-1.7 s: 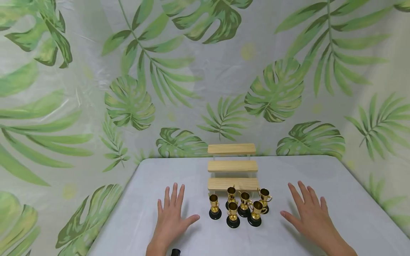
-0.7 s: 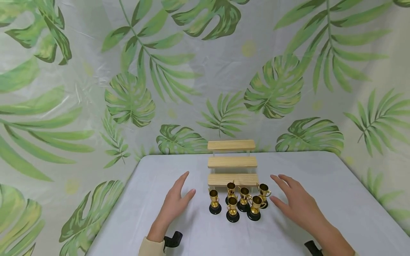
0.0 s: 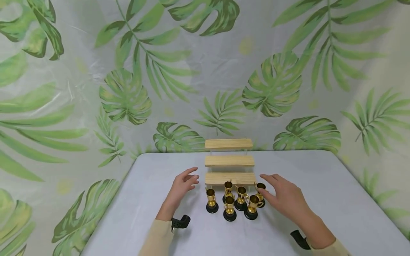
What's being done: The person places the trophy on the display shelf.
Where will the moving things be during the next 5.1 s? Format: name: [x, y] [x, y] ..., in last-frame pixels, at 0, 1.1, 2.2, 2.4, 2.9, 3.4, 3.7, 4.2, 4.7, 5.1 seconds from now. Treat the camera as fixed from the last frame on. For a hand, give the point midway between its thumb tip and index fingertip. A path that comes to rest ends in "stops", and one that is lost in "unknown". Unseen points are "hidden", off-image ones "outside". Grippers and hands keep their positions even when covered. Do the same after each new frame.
small gold trophy with black base: [260, 195] [259, 194] [260, 195] [260, 195] [261, 193] [262, 185] [261, 181] [258, 176] [256, 172] [253, 168]
left hand: [202, 170] [209, 175] stops
right hand: [261, 183] [259, 187] [259, 188] [259, 189] [262, 185] [264, 178] [263, 175] [261, 170] [258, 166] [255, 163]

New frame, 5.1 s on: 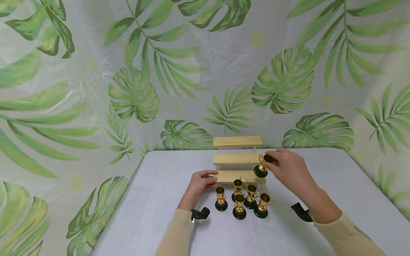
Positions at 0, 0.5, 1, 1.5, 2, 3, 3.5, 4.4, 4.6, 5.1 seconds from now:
small gold trophy with black base: [264, 166] [259, 161] [253, 157] [245, 149] [236, 141] [225, 129] [222, 128] [219, 133] stops
right hand: [266, 161] [260, 156] [254, 153] [246, 145] [237, 137] [224, 127] [221, 125] [219, 129] stops

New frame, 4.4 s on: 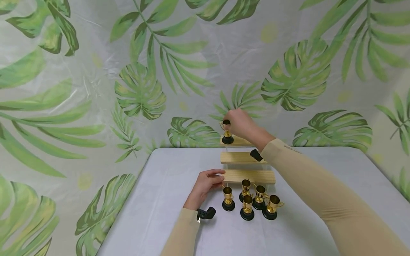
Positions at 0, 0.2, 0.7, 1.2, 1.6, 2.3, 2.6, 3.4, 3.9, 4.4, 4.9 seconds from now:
right hand: [226, 127] [226, 127] [226, 125] [227, 126] [226, 125] [227, 119] [229, 118] [234, 125] [237, 137] [244, 156] [254, 172]

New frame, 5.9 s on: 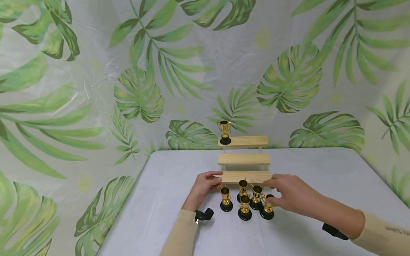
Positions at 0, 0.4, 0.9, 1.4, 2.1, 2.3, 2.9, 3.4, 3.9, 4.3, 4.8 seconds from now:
small gold trophy with black base: [268, 207] [268, 207] [268, 207] [268, 207] [269, 207] [270, 206] [274, 203] [277, 196] [277, 191] [277, 188] [277, 183]
right hand: [265, 193] [268, 200] [268, 202] [268, 200] [269, 198] [270, 197] [276, 195] [281, 188] [281, 183] [282, 180] [282, 174]

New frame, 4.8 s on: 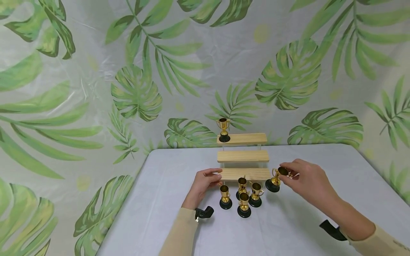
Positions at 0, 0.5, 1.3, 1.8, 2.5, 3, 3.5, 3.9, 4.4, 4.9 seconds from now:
small gold trophy with black base: [276, 180] [274, 174] [268, 166] [264, 161] [260, 153] [256, 145] [254, 139] [250, 134] [245, 130] [240, 128]
right hand: [281, 172] [279, 166] [273, 157] [269, 153] [263, 146] [259, 139] [256, 132] [252, 127] [245, 122] [241, 120]

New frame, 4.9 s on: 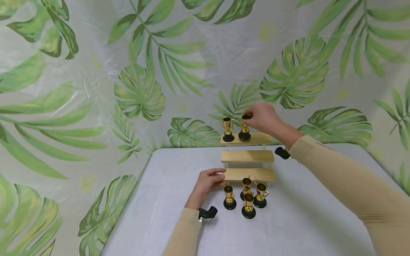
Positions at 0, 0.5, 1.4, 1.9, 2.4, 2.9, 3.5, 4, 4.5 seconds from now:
right hand: [245, 119] [244, 121] [244, 120] [243, 120] [245, 118] [252, 119] [256, 127] [258, 136] [257, 152]

